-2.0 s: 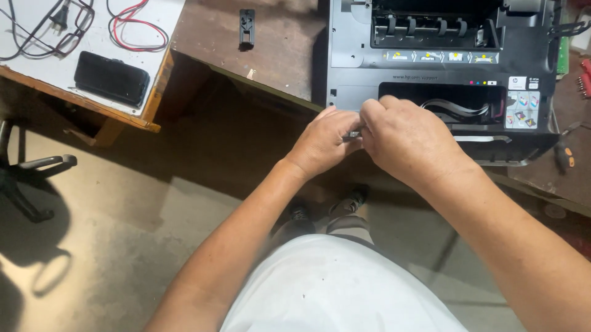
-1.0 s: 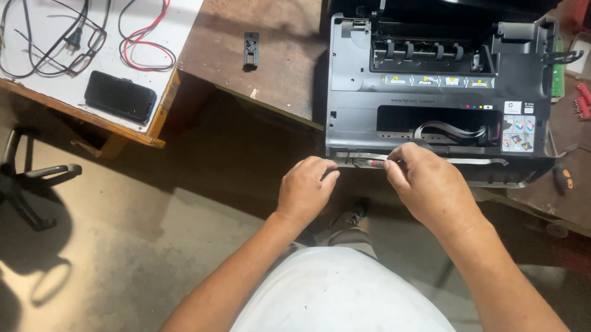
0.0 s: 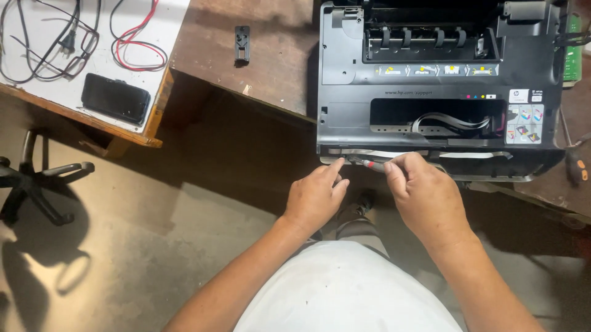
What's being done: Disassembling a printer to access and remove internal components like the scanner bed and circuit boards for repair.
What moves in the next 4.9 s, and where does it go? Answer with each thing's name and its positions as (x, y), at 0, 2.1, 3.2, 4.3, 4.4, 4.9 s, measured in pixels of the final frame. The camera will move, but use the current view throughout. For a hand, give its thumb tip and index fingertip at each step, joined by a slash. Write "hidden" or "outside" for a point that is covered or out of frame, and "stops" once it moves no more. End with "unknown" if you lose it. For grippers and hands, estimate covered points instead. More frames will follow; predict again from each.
small red and silver screwdriver: (375, 166) hidden outside stops
metal tweezers: hidden hidden (366, 177) (376, 165) (388, 164) (470, 178)
right hand: (389, 165)/(394, 169) outside (381, 168)/(384, 180) (399, 146)/(387, 149) (411, 147)/(398, 154) (453, 185)/(446, 182)

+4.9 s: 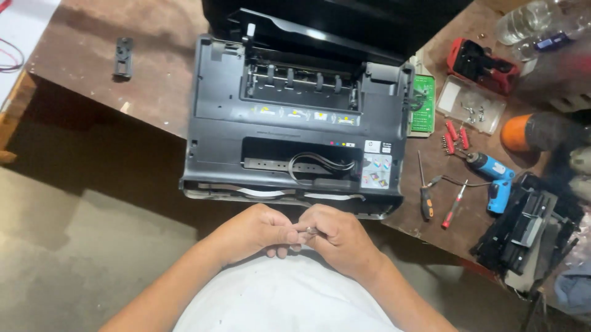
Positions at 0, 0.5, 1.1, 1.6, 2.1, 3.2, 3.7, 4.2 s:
dark gray printer top housing: (297, 129) (297, 129) (297, 129) (315, 130) (319, 128) (297, 146) (297, 163) (288, 164)
metal tweezers: (310, 231) (485, 105) (422, 143) (434, 165) hidden hidden hidden hidden
white flat ribbon cable: (275, 194) (275, 194) (275, 194) (275, 194) (275, 194) (260, 193) (261, 200) (246, 197)
left hand: (301, 237)/(296, 251) (278, 205)/(288, 209) (269, 211)/(270, 208) (276, 134)/(286, 101) (278, 143)/(278, 93) (148, 178)/(167, 177) (171, 167)/(172, 169) (163, 169)/(168, 168)
right hand: (300, 236)/(295, 233) (475, 106)/(478, 116) (420, 152)/(420, 139) (344, 154)/(344, 110) (362, 148)/(354, 98) (355, 189)/(342, 138) (359, 211)/(341, 162) (354, 209)/(331, 165)

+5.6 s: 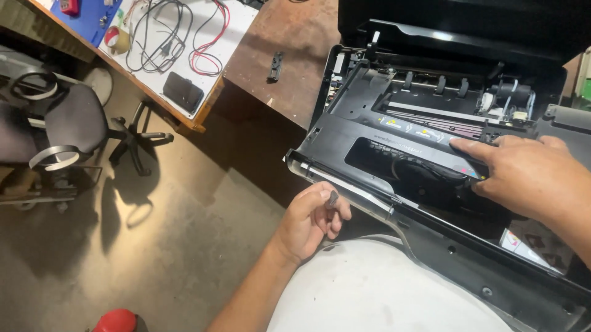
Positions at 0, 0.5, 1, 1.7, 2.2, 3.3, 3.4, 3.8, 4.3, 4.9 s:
dark gray printer top housing: (417, 147) (417, 146) (432, 156) (436, 141) (437, 141) (414, 148) (414, 147) (420, 150) stops
white flat ribbon cable: (351, 189) (351, 189) (351, 189) (345, 187) (350, 184) (359, 200) (360, 200) (361, 200) (356, 198) (356, 191)
small gray ferrite block: (332, 197) (308, 132) (294, 95) stops
left hand: (329, 196)/(332, 206) (280, 112)/(287, 119) (274, 103)/(279, 110) (288, 157)/(299, 161) (277, 165)/(290, 156) (351, 201)/(343, 203) (345, 194)/(338, 204) (337, 189)/(335, 200) (335, 183)/(327, 195) (367, 207)/(354, 201)
right hand: (478, 180)/(456, 139) (479, 187)/(463, 141) (502, 203)/(483, 153) (514, 189)/(484, 139) (513, 188)/(484, 141) (468, 176)/(437, 138) (474, 174)/(433, 139) (477, 171)/(433, 141) (479, 175)/(436, 141) (481, 177)/(435, 144)

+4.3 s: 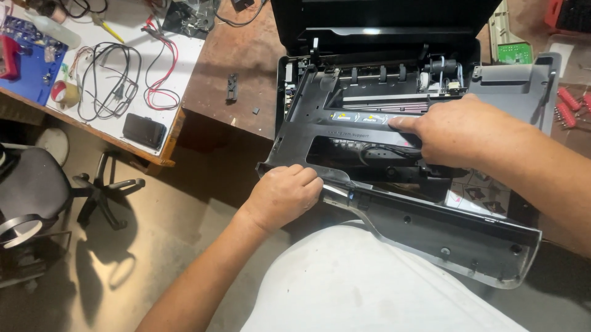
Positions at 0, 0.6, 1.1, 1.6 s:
white flat ribbon cable: (332, 190) (330, 183) (285, 178) (339, 181)
left hand: (310, 182)/(305, 194) (344, 195)/(331, 194) (284, 185)/(272, 137) (262, 188)/(267, 160)
right hand: (433, 141)/(390, 121) (435, 142)/(390, 124) (438, 144)/(396, 124) (446, 151)/(412, 115)

